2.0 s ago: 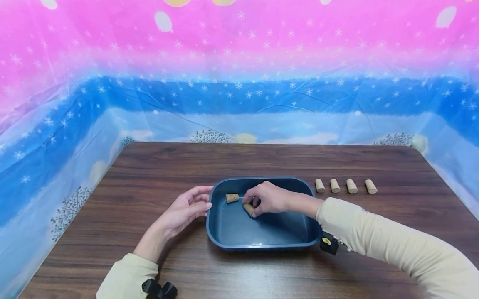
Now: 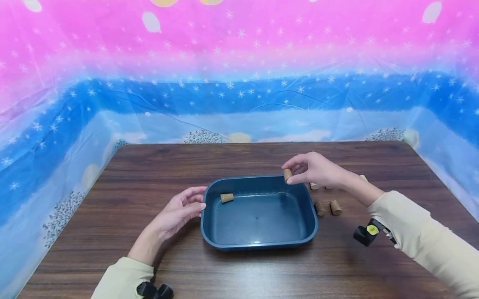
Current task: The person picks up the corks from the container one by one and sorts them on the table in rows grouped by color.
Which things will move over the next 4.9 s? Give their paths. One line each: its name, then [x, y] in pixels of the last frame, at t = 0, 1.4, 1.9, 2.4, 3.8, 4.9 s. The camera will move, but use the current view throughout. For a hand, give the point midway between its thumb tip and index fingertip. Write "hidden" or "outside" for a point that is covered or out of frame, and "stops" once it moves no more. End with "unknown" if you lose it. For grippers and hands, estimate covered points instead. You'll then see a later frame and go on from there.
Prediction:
dark brown cork: [287, 175] [341, 186] [349, 198] [355, 205] stops
right hand: [279, 173] [331, 183] [338, 194] [343, 200] [342, 201] [334, 180]

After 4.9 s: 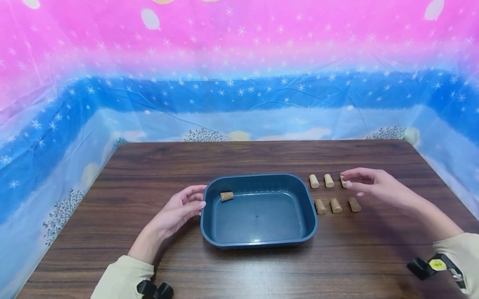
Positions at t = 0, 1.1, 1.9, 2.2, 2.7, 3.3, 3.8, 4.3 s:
dark brown cork: [227, 196] [227, 196] [227, 196] [226, 196] [226, 196] [223, 208] [226, 209] [227, 211]
right hand: [334, 178] [262, 180] [227, 191] [221, 192] [219, 193] [213, 207] [218, 207] [220, 208]

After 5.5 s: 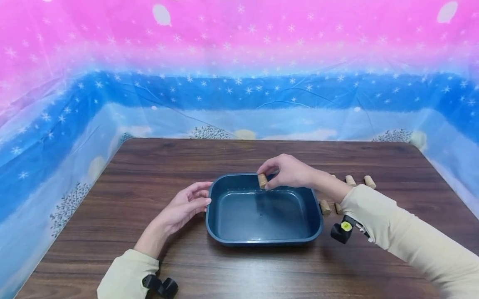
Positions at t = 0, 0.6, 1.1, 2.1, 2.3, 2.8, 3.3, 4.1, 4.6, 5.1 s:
dark brown cork: [263, 180] [299, 172] [330, 174] [373, 195] [377, 199] [378, 202] [378, 202] [375, 203] [371, 201] [379, 203]
right hand: [257, 180] [292, 171] [321, 172] [362, 193] [365, 197] [366, 199] [366, 199] [366, 199] [359, 198] [366, 199]

